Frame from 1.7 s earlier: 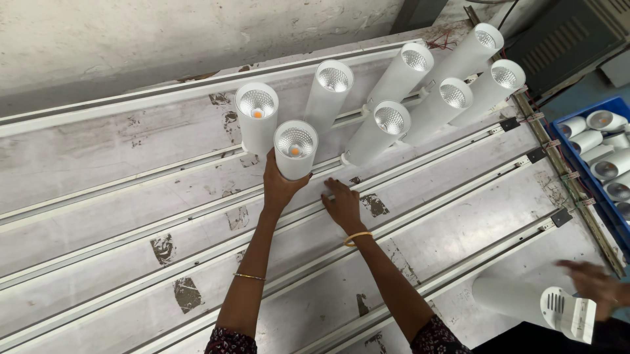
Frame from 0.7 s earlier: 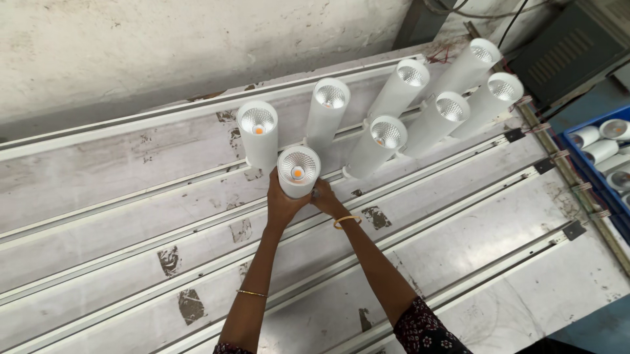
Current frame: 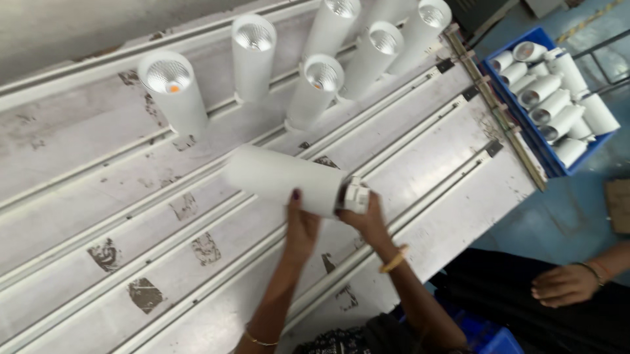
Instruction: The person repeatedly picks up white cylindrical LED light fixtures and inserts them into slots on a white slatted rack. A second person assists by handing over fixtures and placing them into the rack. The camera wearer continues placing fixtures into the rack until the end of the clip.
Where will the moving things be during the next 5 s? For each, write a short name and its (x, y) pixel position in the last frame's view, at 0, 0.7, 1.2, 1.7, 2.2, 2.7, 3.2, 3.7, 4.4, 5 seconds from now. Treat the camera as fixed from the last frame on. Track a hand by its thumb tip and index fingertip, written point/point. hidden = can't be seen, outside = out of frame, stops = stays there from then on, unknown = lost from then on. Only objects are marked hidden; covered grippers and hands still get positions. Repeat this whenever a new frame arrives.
white cylindrical LED fixture: (293, 182) (421, 182) (419, 188) (419, 188) (419, 188) hidden hidden hidden hidden hidden
white cylindrical LED fixture: (174, 92) (174, 92) (171, 85) (174, 85) (146, 64) (361, 196) (434, 182) (438, 187) stops
left hand: (307, 193)/(308, 179) (204, 120)/(142, 99) (207, 108)/(157, 80) (206, 108)/(155, 82) (184, 86)/(123, 60) (329, 194)/(347, 198) (318, 120)/(278, 82) (323, 107)/(293, 70) (322, 106)/(290, 68) (326, 106)/(292, 65)
right hand: (337, 207)/(340, 186) (406, 166)/(434, 153) (216, 152)/(210, 113) (217, 150)/(205, 120) (233, 142)/(230, 110) (391, 188)/(403, 173) (445, 168)/(462, 155) (298, 145)/(311, 115) (297, 145)/(320, 108) (302, 134)/(301, 98)

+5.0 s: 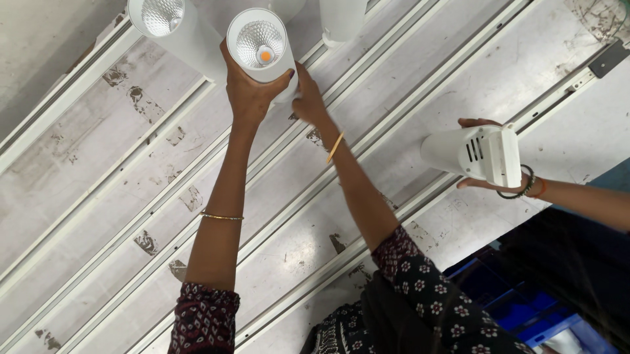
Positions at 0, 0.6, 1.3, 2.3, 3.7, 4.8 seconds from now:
white cylindrical LED fixture: (262, 51) (262, 59) (265, 65) (249, 63) (407, 187) (509, 172)
left hand: (296, 68)/(238, 24) (293, 76)/(238, 31) (294, 86)/(244, 40) (270, 79)/(212, 42) (359, 155)/(377, 154) (223, 46)/(168, 16)
right hand: (297, 96)/(286, 50) (287, 98)/(289, 71) (288, 100)/(289, 67) (306, 95)/(283, 65) (438, 186)/(449, 171) (354, 90)/(358, 73)

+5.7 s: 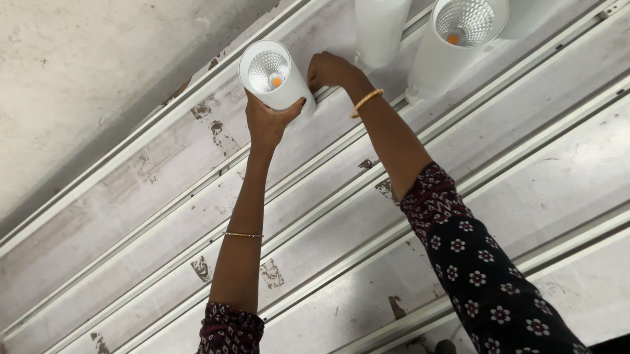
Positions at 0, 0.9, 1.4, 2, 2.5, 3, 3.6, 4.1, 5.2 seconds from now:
white cylindrical LED fixture: (276, 79) (395, 243) outside outside outside hidden hidden hidden hidden
white cylindrical LED fixture: (453, 47) (453, 47) (453, 47) (453, 47) (458, 56) (457, 43) (466, 40) (464, 46) (457, 25)
left hand: (306, 99)/(263, 70) (355, 229)/(387, 212) (509, 276)/(516, 272) (349, 227)/(351, 217) (432, 76)/(383, 48) (439, 73)/(397, 43) (438, 72)/(399, 36) (433, 71)/(394, 31) (418, 59)/(377, 23)
right hand: (309, 93)/(309, 85) (435, 303)/(456, 262) outside outside (428, 108)/(444, 63) (416, 121)/(433, 74) (417, 117)/(422, 71) (475, 166)/(477, 156) (419, 102)/(429, 44)

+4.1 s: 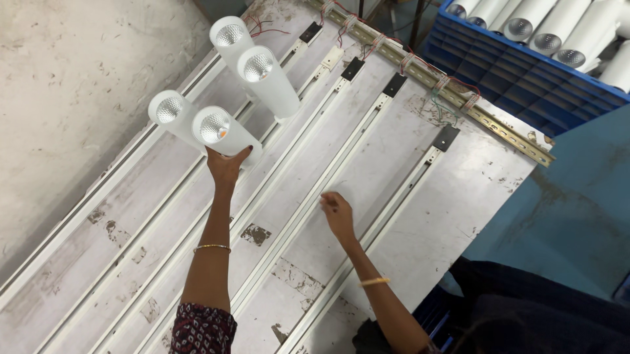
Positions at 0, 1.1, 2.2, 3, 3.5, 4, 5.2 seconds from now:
white cylindrical LED fixture: (226, 135) (204, 129) (372, 296) hidden hidden (378, 285) (378, 285)
left hand: (252, 145)/(218, 128) (231, 142)/(198, 127) (292, 344)/(301, 336) outside outside outside outside
right hand: (320, 199)/(318, 191) (264, 165)/(255, 128) (355, 278)/(380, 256) unknown

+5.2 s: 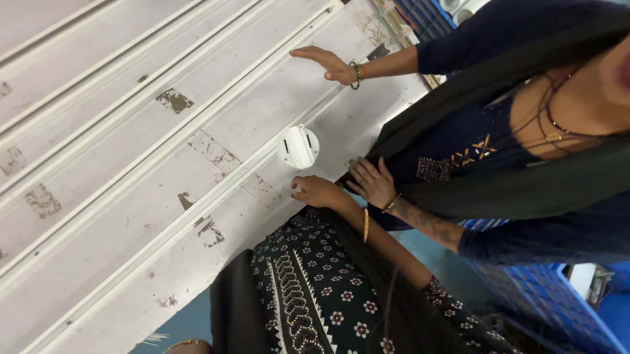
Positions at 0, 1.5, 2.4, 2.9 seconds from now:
left hand: outside/(265, 336) (220, 227)/(217, 224) (229, 218)/(230, 214) (211, 54)/(203, 45)
right hand: (294, 196)/(296, 189) (307, 173)/(314, 149) (368, 132)/(364, 130) outside

